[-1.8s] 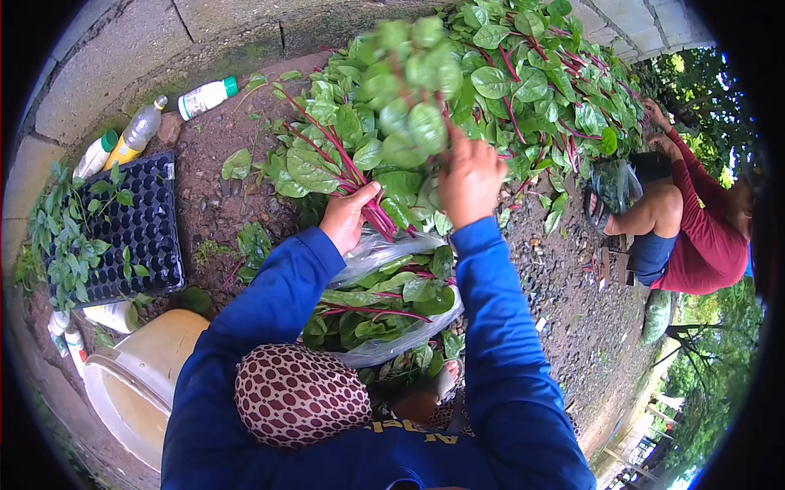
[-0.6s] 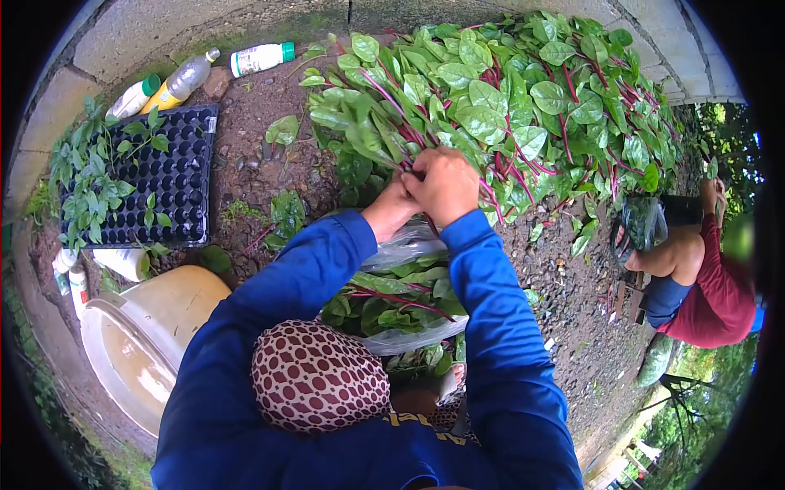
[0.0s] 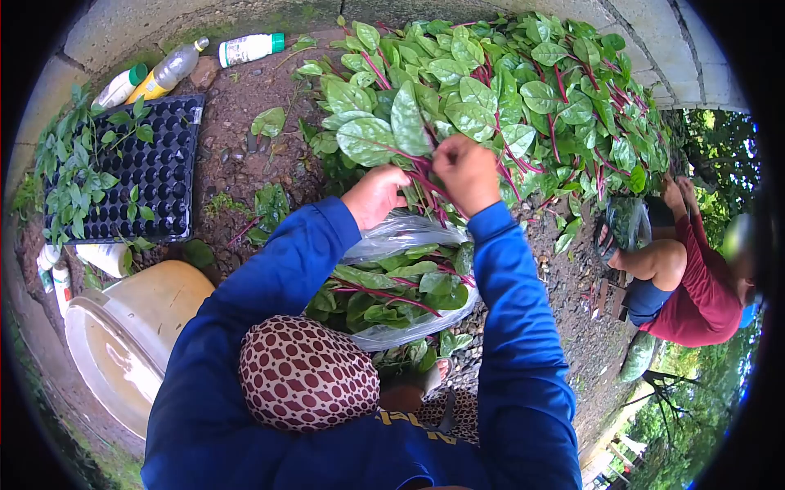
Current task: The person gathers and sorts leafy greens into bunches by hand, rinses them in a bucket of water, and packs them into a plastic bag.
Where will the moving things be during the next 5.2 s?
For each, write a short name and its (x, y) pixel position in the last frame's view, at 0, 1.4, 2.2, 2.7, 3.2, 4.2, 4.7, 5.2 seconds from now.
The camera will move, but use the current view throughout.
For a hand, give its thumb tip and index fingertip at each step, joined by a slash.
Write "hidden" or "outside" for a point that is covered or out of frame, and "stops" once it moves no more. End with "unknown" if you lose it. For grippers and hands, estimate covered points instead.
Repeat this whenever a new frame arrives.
clear plastic bag: (399, 282) (399, 282) (356, 334) (307, 340) (319, 286) (373, 282) (364, 289) (392, 296)
bunch of red-stemmed leafy greens: (395, 132) (415, 104) (162, 87) (135, 383) (125, 384) (345, 257) (355, 300) (385, 315)
left hand: (405, 180)/(417, 170) (387, 221)/(359, 170) (254, 335)/(237, 310) (244, 347)/(234, 328) (282, 347)/(270, 326) (263, 251)/(266, 251) (263, 306)/(265, 295) (392, 146)/(392, 138)
right hand: (440, 155)/(443, 150) (429, 164)/(454, 130) (407, 293)/(457, 133) (137, 393)/(128, 384) (97, 397)/(90, 386) (394, 306)/(375, 287) (412, 350)/(394, 315) (494, 154)/(507, 147)

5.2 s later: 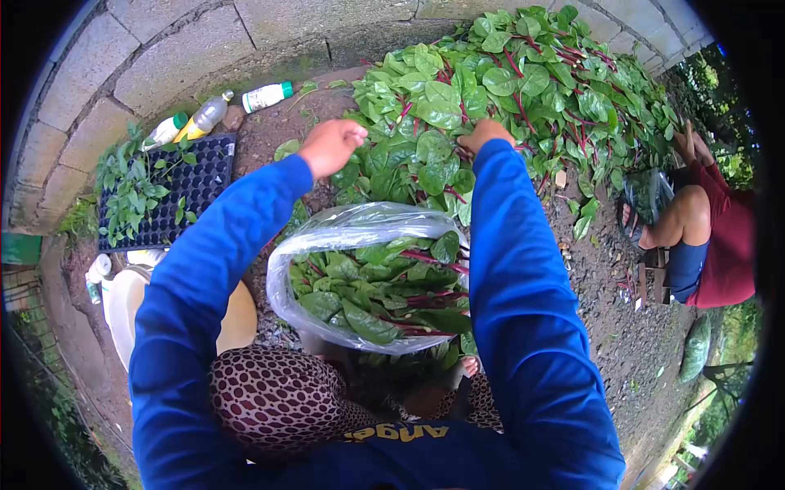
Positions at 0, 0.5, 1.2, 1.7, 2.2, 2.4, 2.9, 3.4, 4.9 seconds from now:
bunch of red-stemmed leafy greens: hidden hidden (407, 105) (399, 109) (400, 103) (401, 100) (393, 116) (394, 117) (333, 147)
left hand: (359, 137)/(361, 134) (418, 125)/(401, 106) (416, 117)/(407, 128) (413, 125)/(410, 140) (396, 124)/(397, 133) (397, 130)/(406, 137) (401, 160)/(408, 166) (418, 152)/(419, 160) (357, 155)/(363, 156)
right hand: (463, 138)/(478, 130) (460, 129)/(470, 123) (510, 91)/(502, 92) (470, 131)/(480, 115) (491, 112)/(493, 112) (528, 78)/(530, 75) (487, 102)/(495, 106) (478, 86)/(481, 88) (440, 109)/(449, 106)

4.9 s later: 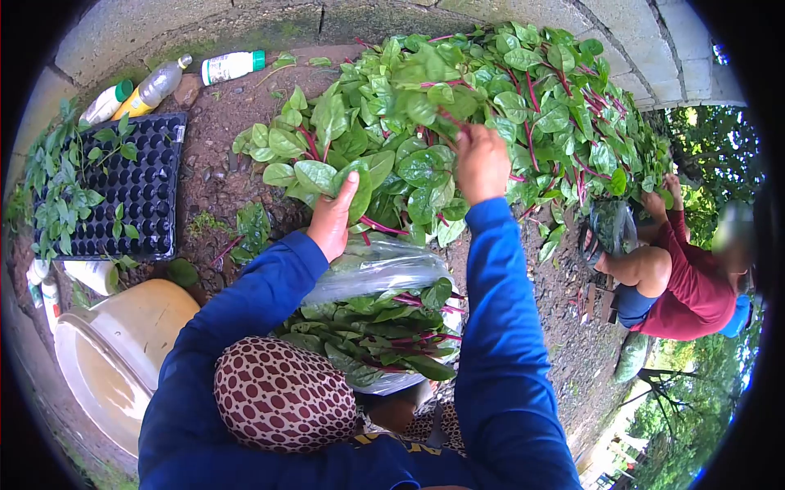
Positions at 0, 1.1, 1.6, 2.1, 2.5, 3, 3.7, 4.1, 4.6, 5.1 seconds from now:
bunch of red-stemmed leafy greens: (319, 157) (317, 154) (317, 152) (314, 152) (324, 162) (324, 163) (295, 132) (311, 144) (306, 147) (331, 146)
left hand: (351, 175)/(354, 171) (357, 190)/(360, 191) (358, 190)/(362, 190) (351, 188)/(356, 184) (348, 193)/(362, 191) (349, 193)/(362, 192) (334, 158)/(337, 159) (349, 167)/(352, 169) (349, 176)/(351, 179) (372, 175)/(375, 173)
right hand: (461, 136)/(471, 134) (506, 128)/(506, 127) (440, 143)/(445, 137) (354, 208)/(357, 190) (402, 125)/(394, 118) (373, 171)/(361, 159) (498, 222)/(506, 224) (425, 143)/(446, 148) (456, 130)/(466, 131) (383, 209)/(388, 199)

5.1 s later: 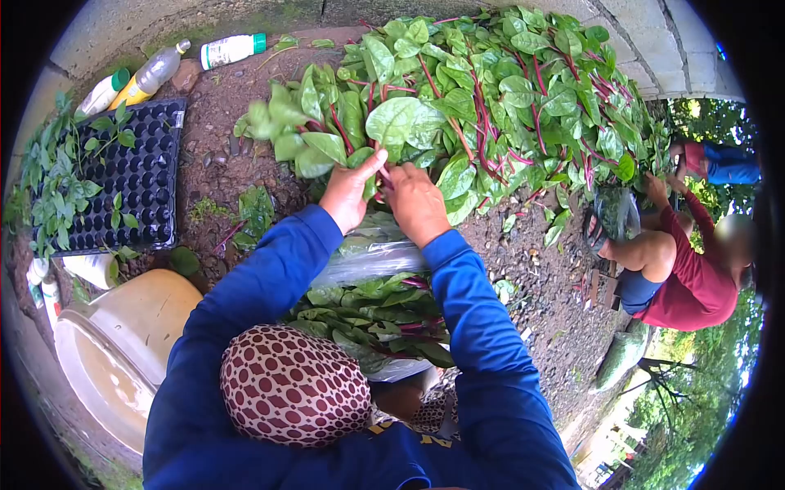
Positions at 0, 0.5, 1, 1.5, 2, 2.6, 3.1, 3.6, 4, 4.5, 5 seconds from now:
bunch of red-stemmed leafy greens: (337, 125) (339, 128) (341, 127) (339, 126) (343, 127) (344, 126) (344, 129) (356, 119) (344, 131) (349, 129) (343, 114)
left hand: (380, 153)/(383, 152) (375, 151)/(378, 149) (374, 167)/(373, 164) (375, 164)/(380, 165) (372, 168)/(370, 160) (379, 172)/(372, 156) (379, 175)/(371, 163) (377, 174)/(377, 161) (367, 165)/(380, 164) (371, 155)/(397, 169) (354, 158)/(378, 163)
right hand: (391, 189)/(396, 179) (414, 224)/(419, 218) (435, 151)/(438, 143) (460, 139)/(467, 136) (470, 139)/(492, 118) (472, 154)/(496, 142) (525, 144)/(520, 142) (390, 189)/(403, 172) (394, 181)/(419, 150) (370, 212)/(384, 154) (353, 203)/(382, 185)

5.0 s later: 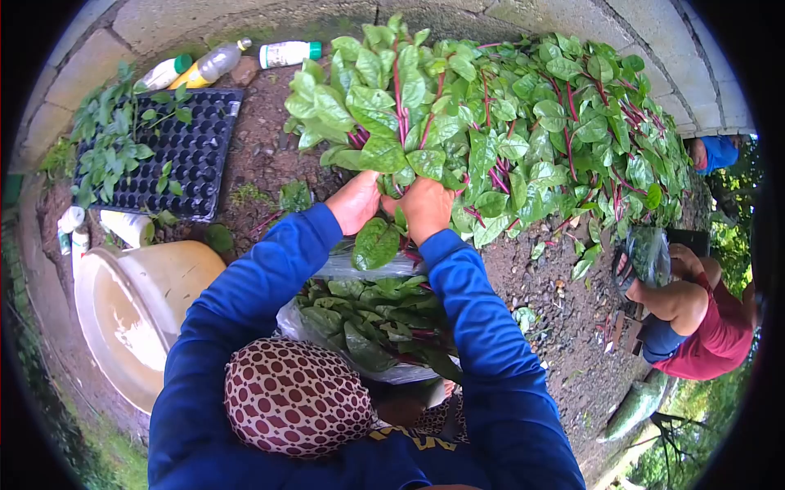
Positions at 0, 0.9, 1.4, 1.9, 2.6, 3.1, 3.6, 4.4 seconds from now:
bunch of red-stemmed leafy greens: (383, 120) (448, 110) (511, 126) (502, 117) (427, 233) (421, 269) (423, 258) (401, 164)
left hand: (388, 160)/(411, 169) (494, 210)/(493, 172) (511, 201)/(487, 206) (343, 279)/(341, 240) (392, 267)/(418, 278) (390, 291)/(410, 296) (390, 278)/(414, 281) (367, 258)/(386, 221)
right hand: (384, 204)/(413, 191) (479, 199)/(480, 197) (505, 196)/(511, 185) (498, 184)/(506, 160) (454, 292)/(442, 287) (408, 309)/(396, 299) (408, 307)/(395, 290) (385, 266)/(405, 221)

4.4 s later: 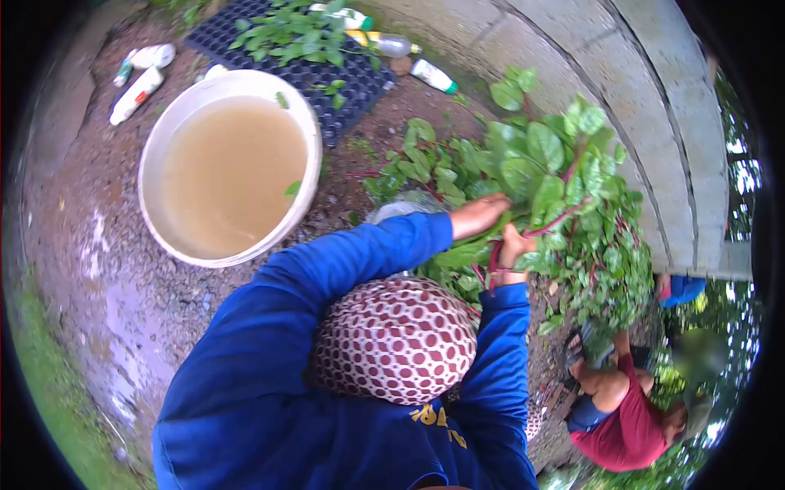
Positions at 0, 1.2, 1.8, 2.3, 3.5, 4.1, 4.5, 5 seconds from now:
clear plastic bag: (415, 218) (395, 259) (409, 234) (429, 285) (433, 260) stops
bunch of red-stemmed leafy greens: (540, 178) (222, 155) (250, 141) (364, 138) (426, 259) (436, 278) stops
leafy sprig with thick red stem: hidden hidden hidden hidden (431, 174) (505, 195) (553, 183) (553, 197)
small thin-stemmed leafy sprig: (420, 137) (420, 137) (420, 137) (420, 137) (420, 137) (420, 137) (414, 138) (433, 125)
left hand: (510, 207)/(508, 202) (381, 228)/(391, 221) (377, 221)/(375, 213) (402, 207)/(406, 206) (429, 147)/(415, 167) (486, 209)/(482, 204) (399, 158)/(394, 149) (436, 158)/(431, 156)
right hand: (506, 220)/(520, 205) (267, 165)/(268, 162) (340, 167)/(322, 118) (435, 214)/(432, 202) (463, 295)/(461, 283) (501, 190)/(492, 196) (569, 200)/(562, 195) (550, 221)/(546, 204)

